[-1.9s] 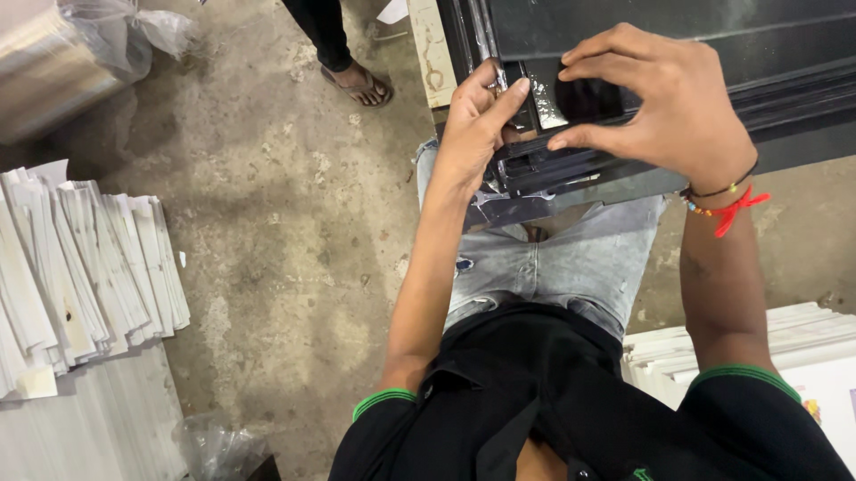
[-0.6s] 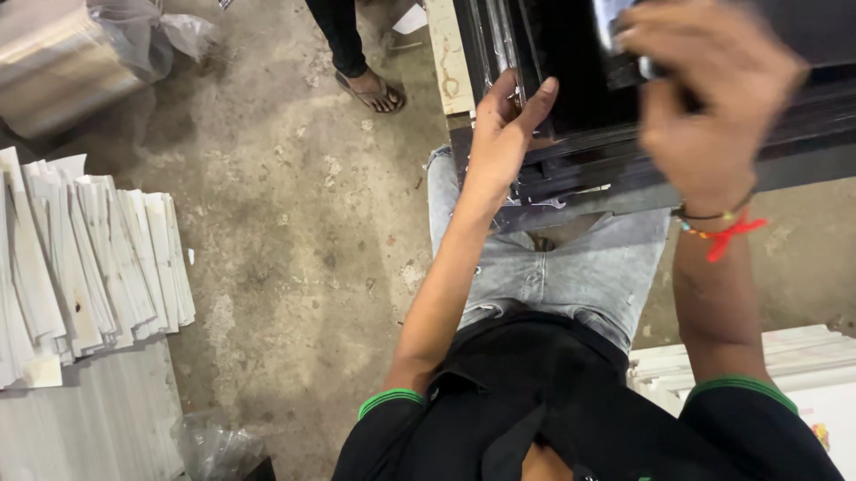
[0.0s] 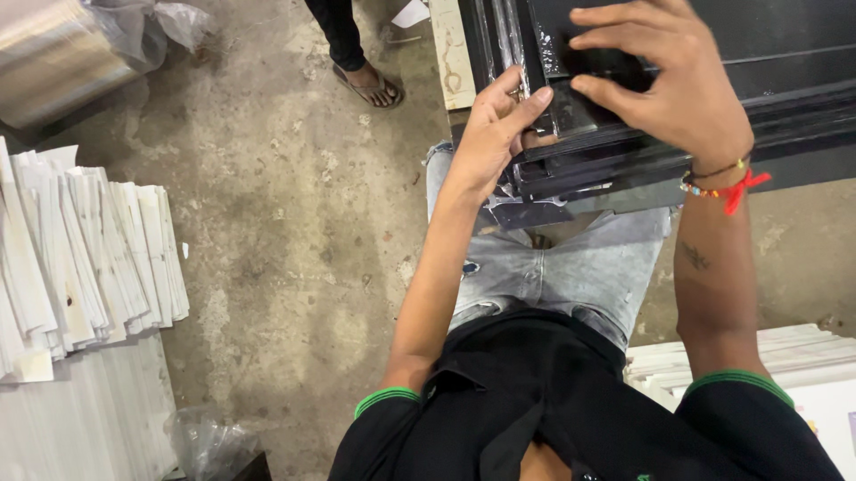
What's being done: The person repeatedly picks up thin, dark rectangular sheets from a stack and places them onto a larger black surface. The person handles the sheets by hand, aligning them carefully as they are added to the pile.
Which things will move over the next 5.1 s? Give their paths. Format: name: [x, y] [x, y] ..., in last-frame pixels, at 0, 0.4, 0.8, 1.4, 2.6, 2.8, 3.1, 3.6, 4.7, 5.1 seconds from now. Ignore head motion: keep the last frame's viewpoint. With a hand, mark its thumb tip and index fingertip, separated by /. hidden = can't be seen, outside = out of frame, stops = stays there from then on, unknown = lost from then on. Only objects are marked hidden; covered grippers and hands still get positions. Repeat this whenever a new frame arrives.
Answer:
glossy black sheet: [736, 80] [737, 80] [718, 61] [713, 52] [727, 24] [727, 24] [727, 24] hidden hidden hidden
glossy black sheet: hidden hidden hidden hidden [714, 71] [714, 69] [712, 70] [716, 57] [717, 38] [718, 31]
glossy black sheet: hidden hidden hidden hidden hidden hidden hidden hidden [665, 55] [717, 77]
left hand: [545, 91]/[553, 70] [547, 103]/[552, 69] [548, 106]/[550, 75] [573, 96]/[559, 80] [554, 107]/[554, 62] [566, 133]/[558, 74] [565, 137]/[557, 75] [566, 133]/[557, 84] [566, 88]/[558, 78] [555, 82]/[555, 69]
right hand: [582, 87]/[586, 52] [582, 127]/[598, 88] [576, 127]/[598, 89] [613, 92]/[612, 73] [603, 89]/[607, 62] [594, 112]/[604, 81] [604, 109]/[606, 79] [578, 132]/[600, 77] unknown

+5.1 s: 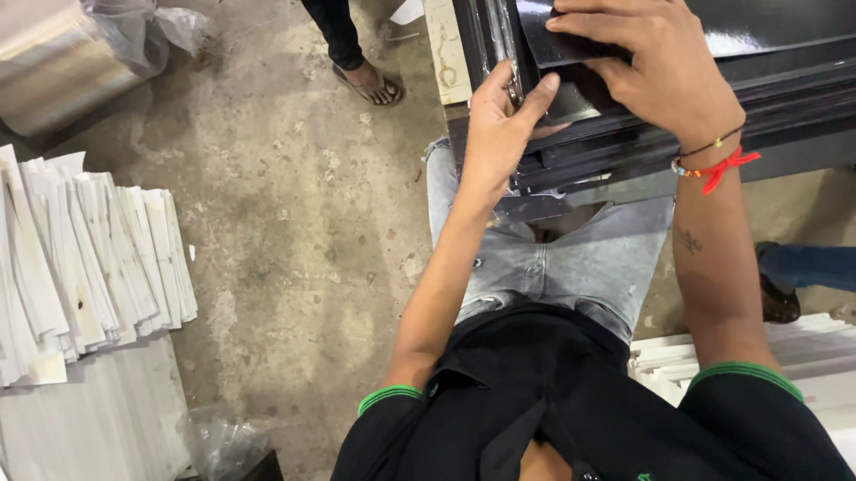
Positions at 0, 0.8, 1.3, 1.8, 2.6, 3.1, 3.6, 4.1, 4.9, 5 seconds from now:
glossy black sheet: [716, 73] [717, 52] [725, 43] [806, 21] [730, 23] [730, 23] hidden hidden hidden hidden
glossy black sheet: hidden hidden hidden [668, 52] [726, 70] [723, 67] [720, 40] [806, 21] [746, 16] [746, 16]
glossy black sheet: hidden hidden hidden hidden hidden hidden hidden [665, 46] [728, 59] [726, 56]
left hand: [553, 80]/[553, 66] [563, 137]/[557, 65] [556, 129]/[552, 67] [549, 95]/[550, 74] [543, 91]/[553, 68] [548, 90]/[556, 73] [546, 87]/[552, 79] [549, 87]/[548, 87] [556, 78]/[544, 98] [549, 72]/[548, 98]
right hand: [586, 62]/[563, 29] [601, 102]/[606, 80] [616, 78]/[612, 68] outside/[786, 15] [586, 132]/[595, 86] [609, 89]/[614, 85] [595, 96]/[603, 86] [716, 30]/outside [588, 92]/[603, 51] [596, 77]/[614, 52]

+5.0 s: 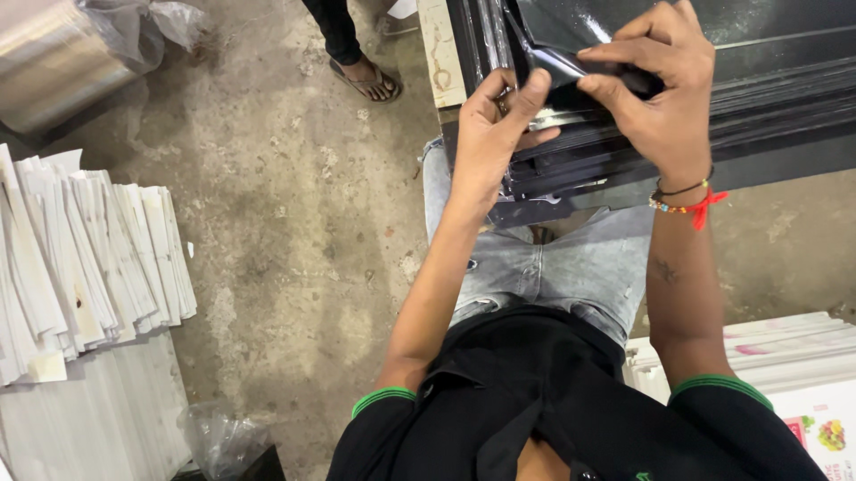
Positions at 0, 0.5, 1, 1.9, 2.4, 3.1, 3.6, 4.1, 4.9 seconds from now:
glossy black sheet: [709, 56] [757, 23] [730, 25] [756, 13] [714, 16] [713, 18] hidden hidden hidden
glossy black sheet: hidden hidden hidden [636, 57] [719, 58] [706, 55] [714, 37] [735, 29] [706, 18]
glossy black sheet: hidden hidden hidden hidden hidden hidden [610, 79] [610, 79] [704, 61]
left hand: [534, 75]/[534, 100] [530, 77]/[521, 107] [532, 77]/[538, 89] [540, 80]/[524, 107] [535, 78]/[535, 95] [536, 74]/[519, 116] [531, 54]/[551, 48] [539, 65]/[525, 55] [529, 60]/[537, 52]
right hand: [581, 79]/[597, 53] [695, 1]/[686, 11] [613, 37]/[619, 36] [682, 17]/[673, 15] [566, 51]/[551, 10] [588, 104]/[578, 45] [627, 51]/[630, 38] [644, 24]/[672, 50] [567, 41]/outside

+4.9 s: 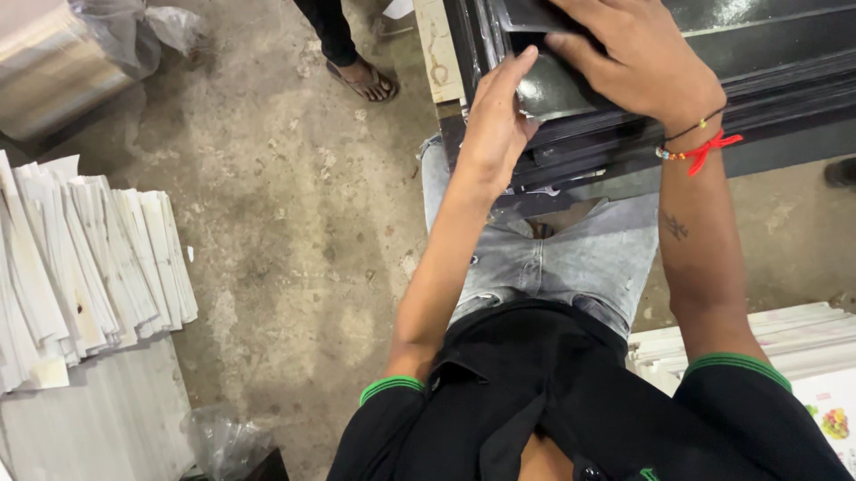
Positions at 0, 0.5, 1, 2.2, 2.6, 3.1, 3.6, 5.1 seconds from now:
glossy black sheet: [695, 56] [693, 46] [686, 41] [814, 18] [700, 16] hidden hidden hidden
glossy black sheet: hidden hidden hidden [652, 40] [707, 47] [704, 44] [708, 31] [730, 25]
left hand: [524, 60]/[532, 51] [545, 57]/[540, 92] [549, 67]/[539, 91] [535, 60]/[531, 93] [535, 72]/[546, 84] [520, 71]/[532, 73] [497, 92]/[501, 77] [527, 56]/[516, 43]
right hand: [560, 39]/outside [575, 92]/[596, 28] [582, 109]/[589, 49] outside [571, 53]/[571, 8] [564, 95]/[580, 63] [593, 54]/[610, 54] [624, 25]/[628, 21]

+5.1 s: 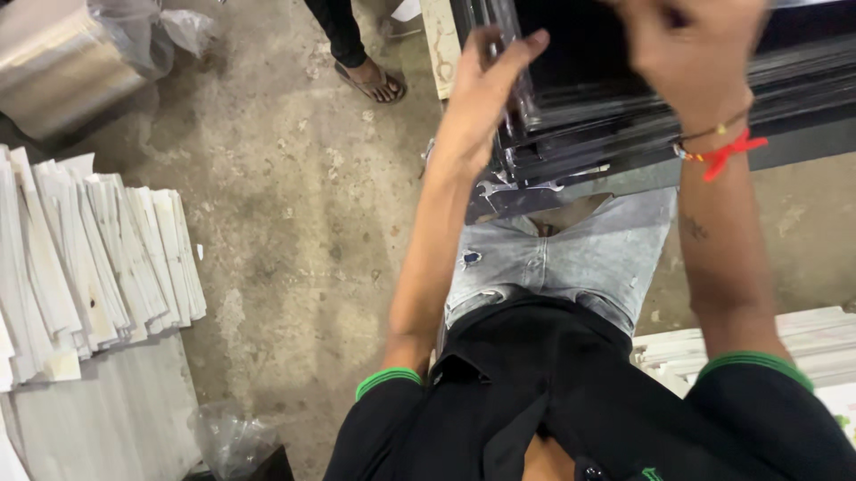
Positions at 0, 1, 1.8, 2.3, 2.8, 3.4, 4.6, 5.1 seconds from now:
glossy black sheet: hidden [674, 30] [681, 15] [686, 6] outside hidden hidden hidden
glossy black sheet: hidden hidden hidden [694, 41] [685, 30] [689, 9] outside outside
left hand: [534, 41]/[523, 30] [543, 41]/[528, 40] [517, 56]/[512, 43] [526, 52]/[521, 51] [524, 54]/[521, 51] [502, 43]/[510, 52] [514, 53]/[503, 48] [515, 48]/[518, 49]
right hand: [631, 11]/[634, 7] [576, 86]/[588, 33] unknown

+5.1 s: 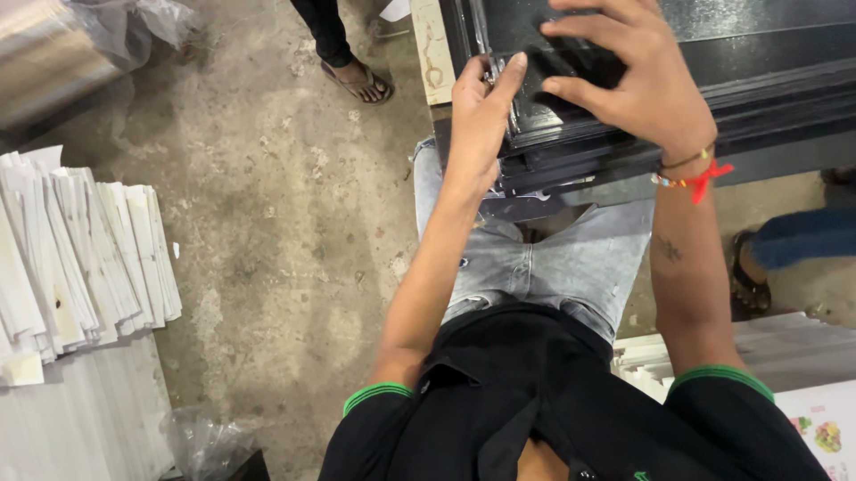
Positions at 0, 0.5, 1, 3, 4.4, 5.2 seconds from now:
glossy black sheet: [702, 64] [685, 61] [695, 31] [730, 12] hidden hidden
glossy black sheet: hidden hidden hidden [730, 61] [785, 30] [719, 21]
right hand: [555, 86]/[560, 35] [554, 121]/[563, 55] [588, 71]/[598, 50] [608, 37]/outside [736, 17]/[735, 19] [587, 42]/[577, 11]

